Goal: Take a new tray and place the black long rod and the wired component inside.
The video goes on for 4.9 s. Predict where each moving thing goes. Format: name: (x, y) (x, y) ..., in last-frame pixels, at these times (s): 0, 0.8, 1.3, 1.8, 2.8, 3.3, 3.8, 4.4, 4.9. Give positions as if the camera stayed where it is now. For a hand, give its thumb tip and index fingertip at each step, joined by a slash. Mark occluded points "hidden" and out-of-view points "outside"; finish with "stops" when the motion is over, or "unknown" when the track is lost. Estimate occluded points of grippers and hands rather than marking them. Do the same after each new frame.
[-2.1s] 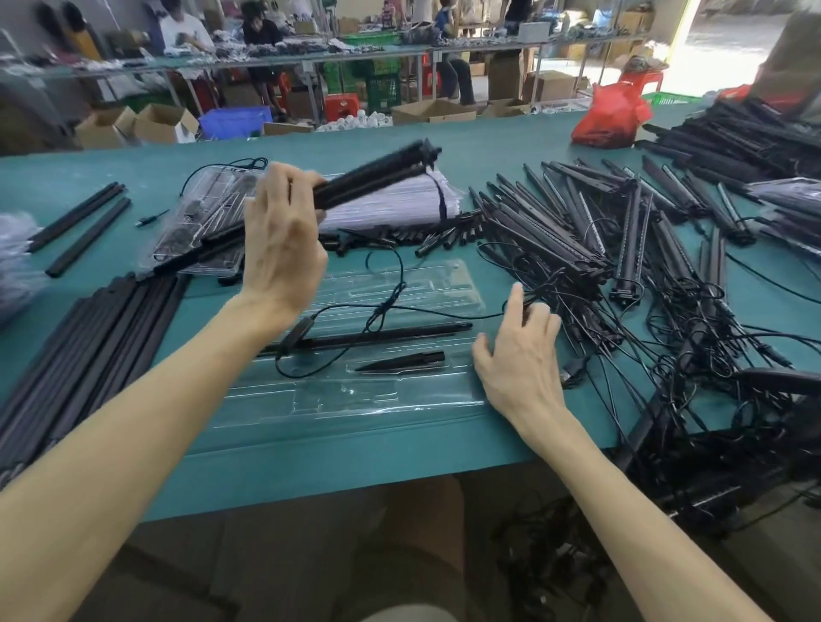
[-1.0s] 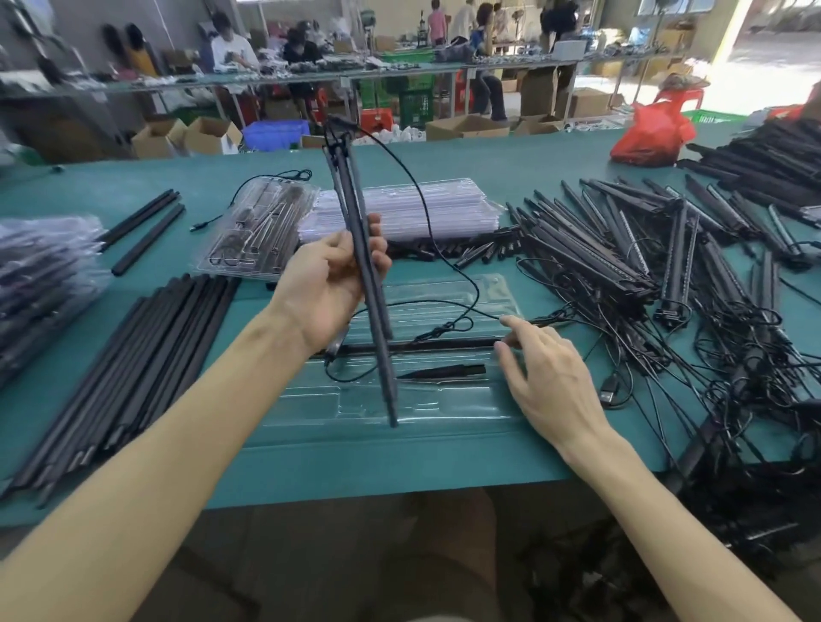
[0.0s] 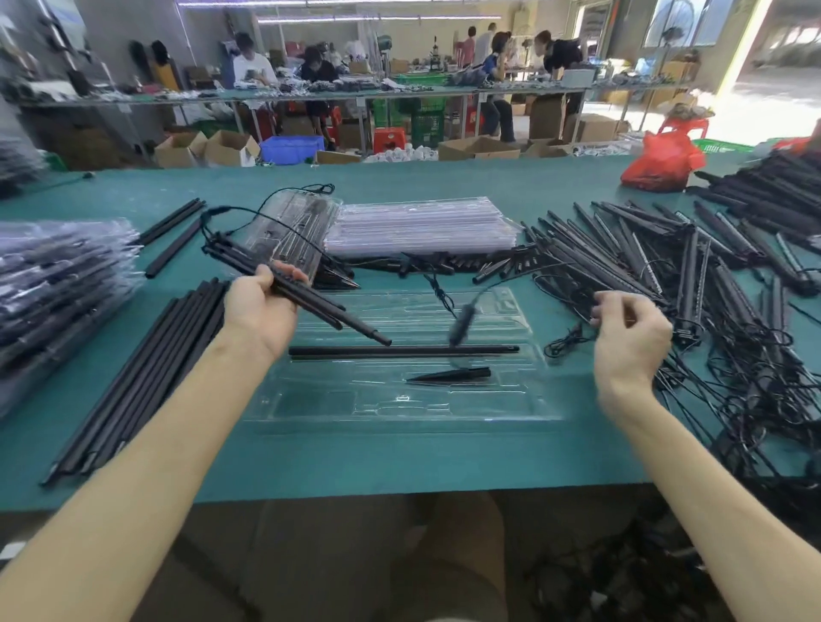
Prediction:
black multi-bar light with USB cable: (285, 286) (345, 317) (351, 325) (368, 333) (373, 343) (373, 345) (388, 343) (393, 364) (394, 369)
left hand: (276, 268)/(278, 263) (343, 311)/(334, 295) (350, 317)/(332, 305) (362, 325)/(350, 311) (376, 331)/(373, 325) (376, 334)/(371, 329) (320, 320)/(316, 315) (319, 353)/(314, 354) (361, 362)/(365, 353)
right hand: (609, 296)/(595, 296) (435, 400)/(425, 389) (428, 401)/(438, 382) (515, 332)/(527, 332) (501, 356)/(492, 351) (493, 361)/(488, 358) (521, 355)/(510, 355) (518, 359)/(506, 356) (510, 358)/(502, 358)

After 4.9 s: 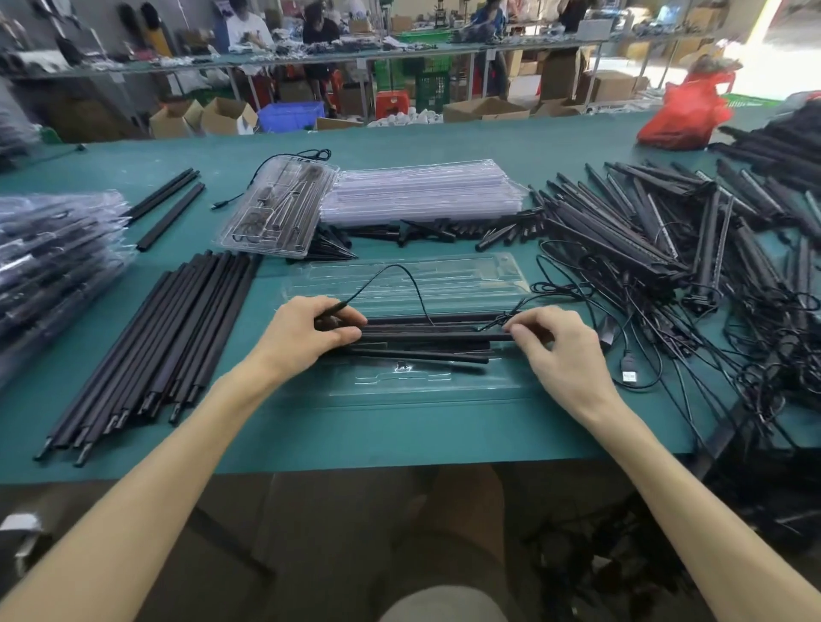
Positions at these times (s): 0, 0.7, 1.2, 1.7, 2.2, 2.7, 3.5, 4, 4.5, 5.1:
black multi-bar light with USB cable: (391, 341) (396, 343) (401, 338) (398, 342) (412, 344) (416, 340) stops
left hand: (356, 334)/(361, 325) (385, 326)/(392, 325) (386, 321)/(384, 318) (397, 324)/(390, 316) (410, 334)/(422, 310) (410, 334)/(426, 312) (411, 333)/(427, 313) (413, 333)/(426, 312) (412, 330)/(424, 311) (405, 317)/(427, 311)
right hand: (513, 328)/(505, 329) (505, 336)/(495, 303) (525, 332)/(512, 320) (532, 331)/(512, 327) (525, 330)/(507, 327) (522, 326)/(507, 318) (485, 299)/(478, 301) (519, 329)/(514, 321) (554, 314)/(536, 312) (576, 353)/(543, 355)

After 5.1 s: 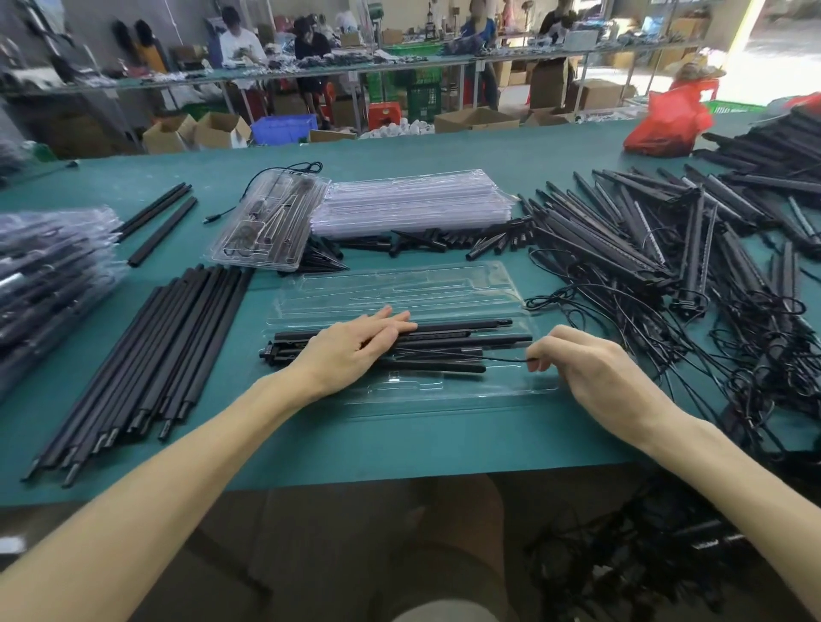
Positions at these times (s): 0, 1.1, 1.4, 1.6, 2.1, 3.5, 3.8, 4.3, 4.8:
black multi-bar light with USB cable: (404, 349) (387, 351) (385, 352) (387, 354) (391, 355) (371, 355) (370, 355) (372, 354) (361, 355)
left hand: (396, 328)/(418, 322) (349, 354)/(349, 346) (350, 350)/(340, 359) (355, 355)/(339, 356) (379, 344)/(391, 325) (467, 344)/(482, 310) (467, 344)/(482, 310) (467, 345)/(482, 311) (463, 349)/(478, 328)
right hand: (566, 361)/(533, 364) (549, 352)/(526, 356) (544, 362)/(524, 364) (535, 371)/(523, 372) (528, 369)/(523, 372) (592, 339)/(624, 352) (576, 347)/(586, 333) (595, 272)/(591, 244) (455, 355)/(447, 331)

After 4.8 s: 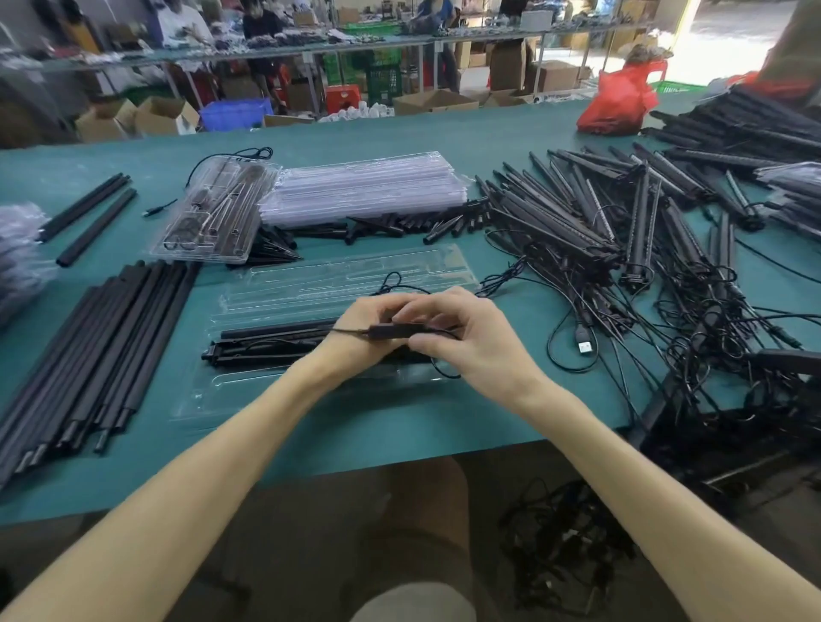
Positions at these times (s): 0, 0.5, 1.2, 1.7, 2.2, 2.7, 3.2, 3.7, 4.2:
black multi-bar light with USB cable: (314, 346) (299, 346) (331, 344) (350, 342) (355, 340) (357, 340) (357, 341) (361, 341) (391, 342)
left hand: (422, 334)/(436, 312) (406, 321)/(415, 310) (358, 362)/(360, 330) (353, 385)/(353, 359) (351, 381)/(347, 372) (356, 372)/(352, 369) (359, 383)/(348, 379) (363, 382)/(351, 375) (350, 360)/(356, 369)
right hand: (411, 341)/(400, 316) (425, 328)/(407, 312) (386, 353)/(367, 331) (400, 373)/(396, 362) (436, 364)/(436, 366) (442, 361)/(436, 363) (444, 360)/(436, 363) (472, 318)/(468, 310) (446, 323)/(451, 306)

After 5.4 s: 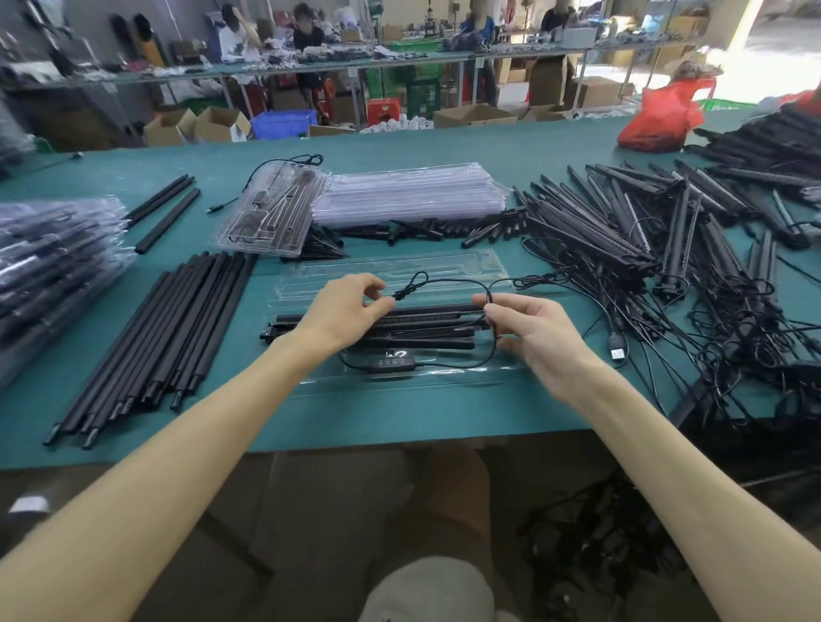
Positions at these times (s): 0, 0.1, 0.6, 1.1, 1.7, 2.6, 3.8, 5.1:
left hand: (392, 299)/(384, 286) (405, 303)/(394, 285) (376, 257)/(379, 256) (342, 274)/(345, 268) (383, 272)/(388, 282) (325, 270)/(330, 275) (393, 330)/(390, 322) (423, 279)/(406, 287)
right hand: (486, 311)/(473, 301) (489, 313)/(476, 301) (476, 316)/(480, 314) (473, 316)/(476, 317) (474, 312)/(480, 313) (474, 318)/(475, 316) (465, 322)/(454, 315) (473, 308)/(456, 314)

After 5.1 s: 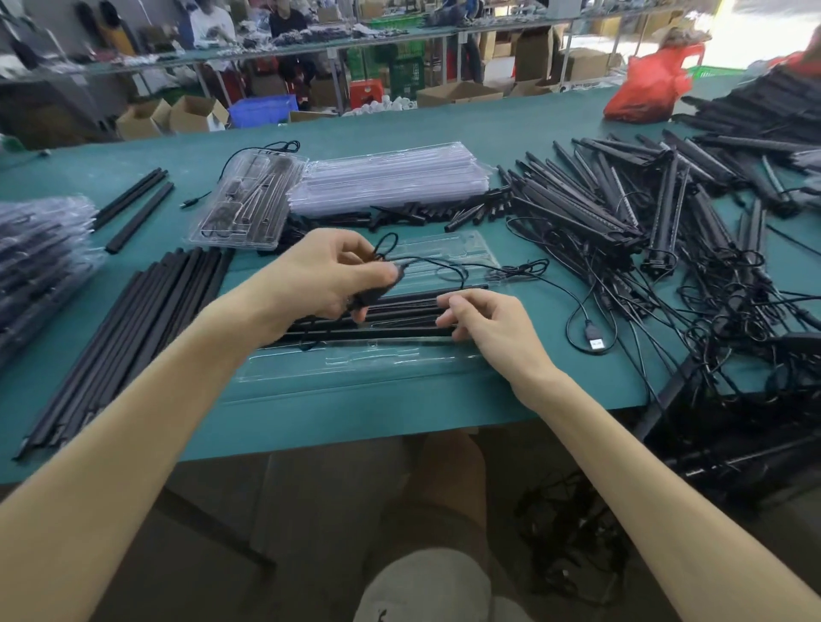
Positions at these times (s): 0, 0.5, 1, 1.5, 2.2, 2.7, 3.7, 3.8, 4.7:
black multi-bar light with USB cable: (372, 322) (389, 321) (398, 321) (396, 324) (378, 324) (357, 324) (315, 323) stops
left hand: (399, 268)/(382, 277) (378, 306)/(391, 306) (352, 292)/(380, 303) (349, 318)/(370, 319) (375, 301)/(352, 262) (327, 236)/(341, 201) (450, 283)/(456, 251) (451, 296)/(453, 260) (400, 311)/(409, 303)
right hand: (455, 296)/(439, 303) (463, 283)/(444, 291) (463, 261)/(445, 310) (430, 293)/(427, 311) (416, 257)/(385, 289) (405, 287)/(402, 290) unknown

